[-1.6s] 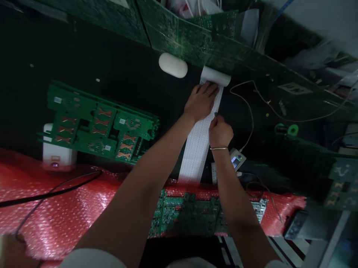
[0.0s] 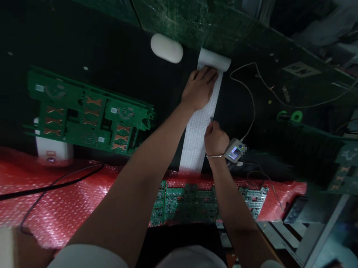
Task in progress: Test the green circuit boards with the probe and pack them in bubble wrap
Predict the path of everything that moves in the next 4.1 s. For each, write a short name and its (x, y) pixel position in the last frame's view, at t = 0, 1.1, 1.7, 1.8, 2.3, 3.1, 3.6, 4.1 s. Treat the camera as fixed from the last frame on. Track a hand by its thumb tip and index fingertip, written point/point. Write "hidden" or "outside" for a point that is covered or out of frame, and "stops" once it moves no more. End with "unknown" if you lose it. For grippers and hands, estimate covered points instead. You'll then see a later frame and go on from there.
white label strip roll: (200, 112) (200, 112) (200, 112) (200, 112) (200, 112) (206, 106) stops
small metal blade tool: (211, 121) (216, 119) (226, 121) (221, 120) (216, 122) (211, 121) (211, 122) (211, 125)
left hand: (213, 89)/(223, 76) (217, 89)/(220, 75) (213, 93)/(219, 86) (211, 114)/(216, 108) (207, 127)/(212, 118) stops
right hand: (211, 125)/(212, 126) (217, 125)/(213, 117) (226, 126)/(222, 118) (224, 125)/(220, 119) (217, 124)/(215, 118) (213, 122)/(210, 119) (213, 125)/(210, 121) (212, 128)/(210, 124)

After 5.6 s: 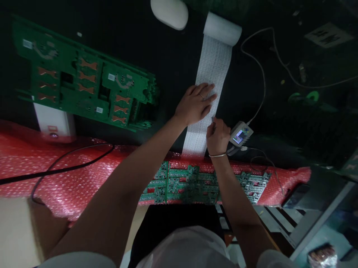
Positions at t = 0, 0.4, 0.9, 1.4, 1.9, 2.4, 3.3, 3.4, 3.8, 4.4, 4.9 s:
small metal blade tool: (213, 121) (212, 126) (211, 132) (211, 134) (212, 131) (212, 130) (210, 137) (210, 137) (210, 140) (209, 143) (220, 136)
right hand: (214, 124)/(212, 119) (213, 129)/(211, 124) (211, 135)/(209, 131) (212, 138)/(211, 133) (212, 134)/(211, 129) (211, 134)/(209, 129) (210, 140)/(208, 135) (210, 141)/(208, 136) (210, 142)/(207, 138) (210, 146)/(209, 141) (223, 138)/(222, 133)

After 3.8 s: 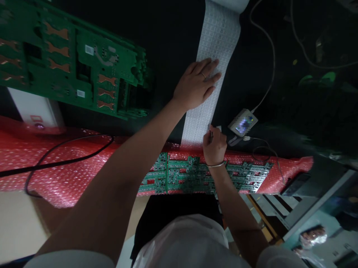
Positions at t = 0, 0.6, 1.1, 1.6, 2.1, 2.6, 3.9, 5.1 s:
small metal blade tool: (210, 130) (210, 133) (222, 125) (212, 132) (213, 128) stops
left hand: (214, 89)/(226, 77) (213, 89)/(225, 78) (216, 88)/(221, 76) (218, 91)/(223, 77) (214, 89)/(222, 76) (216, 90)/(226, 77) (216, 90)/(224, 78) (203, 144)/(209, 132)
right hand: (210, 132)/(208, 128) (211, 136)/(209, 131) (225, 127)/(224, 122) (209, 131)/(211, 130) (211, 129)/(211, 128) stops

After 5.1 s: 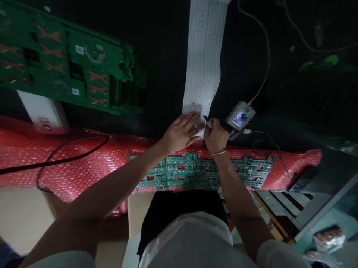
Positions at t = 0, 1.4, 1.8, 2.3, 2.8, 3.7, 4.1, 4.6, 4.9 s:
white label strip roll: (204, 56) (204, 72) stops
small metal blade tool: (208, 121) (222, 135) (220, 136) (253, 154) (284, 171) (273, 169) (286, 181) (253, 184) (256, 190)
left hand: (200, 139)/(205, 127) (211, 136)/(213, 137) (207, 137)/(210, 138) (206, 141)/(204, 138) (228, 161)/(221, 160) (229, 163)/(224, 163) (241, 168)/(233, 168) (243, 172)/(239, 175) (246, 184)/(237, 178)
right hand: (207, 125)/(208, 122) (216, 134)/(221, 142) (215, 136)/(221, 145) (245, 152)/(244, 157) (276, 169)/(272, 171) (267, 165)/(264, 168) (277, 174)/(271, 176) (242, 180)/(237, 175) (244, 183)/(239, 177)

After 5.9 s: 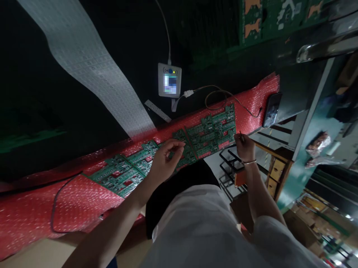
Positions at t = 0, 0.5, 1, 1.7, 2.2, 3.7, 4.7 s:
white label strip roll: (84, 61) (84, 61) (84, 61) (84, 61) (84, 61) (84, 61) (79, 50)
small metal blade tool: (241, 137) (241, 141) (237, 141) (237, 141) (237, 141) outside outside
left hand: (184, 148)/(186, 146) (183, 147)/(184, 147) (182, 147)/(183, 147) (181, 148)/(183, 147) (145, 134)/(149, 131) (62, 33)/outside outside

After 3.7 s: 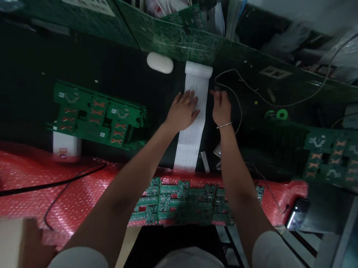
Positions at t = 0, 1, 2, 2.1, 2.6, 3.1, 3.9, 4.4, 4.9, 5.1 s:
small metal blade tool: (213, 92) (213, 91) (212, 100) (214, 105) (210, 96) (208, 92) (202, 88) stops
left hand: (199, 112)/(201, 98) (199, 93)/(200, 76) (195, 102)/(198, 89) (195, 102)/(198, 89) (197, 103)/(199, 90) (200, 101)/(199, 85) (195, 97)/(200, 86) stops
right hand: (217, 92)/(212, 93) (210, 89)/(209, 89) (211, 101)/(209, 102) (211, 100)/(209, 101) (207, 95)/(207, 92) (206, 92)/(207, 89) (201, 89)/(202, 86) (201, 89)/(201, 90) stops

